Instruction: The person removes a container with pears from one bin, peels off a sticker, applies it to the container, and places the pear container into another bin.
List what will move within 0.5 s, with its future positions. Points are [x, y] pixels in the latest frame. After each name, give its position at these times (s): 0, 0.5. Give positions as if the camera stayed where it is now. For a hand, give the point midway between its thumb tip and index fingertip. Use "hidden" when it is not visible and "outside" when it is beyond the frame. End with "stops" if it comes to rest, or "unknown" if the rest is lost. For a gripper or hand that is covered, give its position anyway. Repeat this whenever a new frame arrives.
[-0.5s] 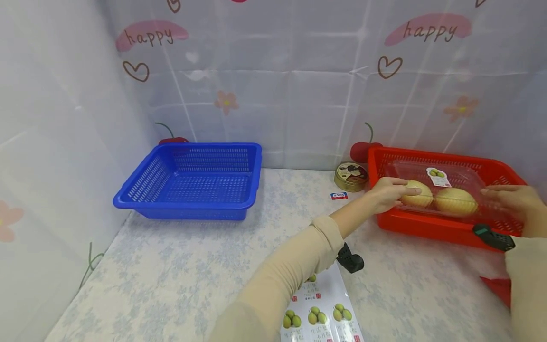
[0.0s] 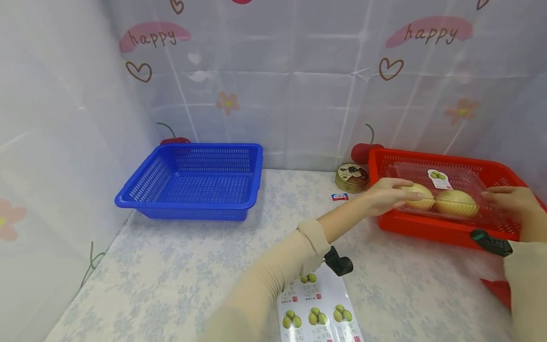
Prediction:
left hand: [419, 190] [364, 172]

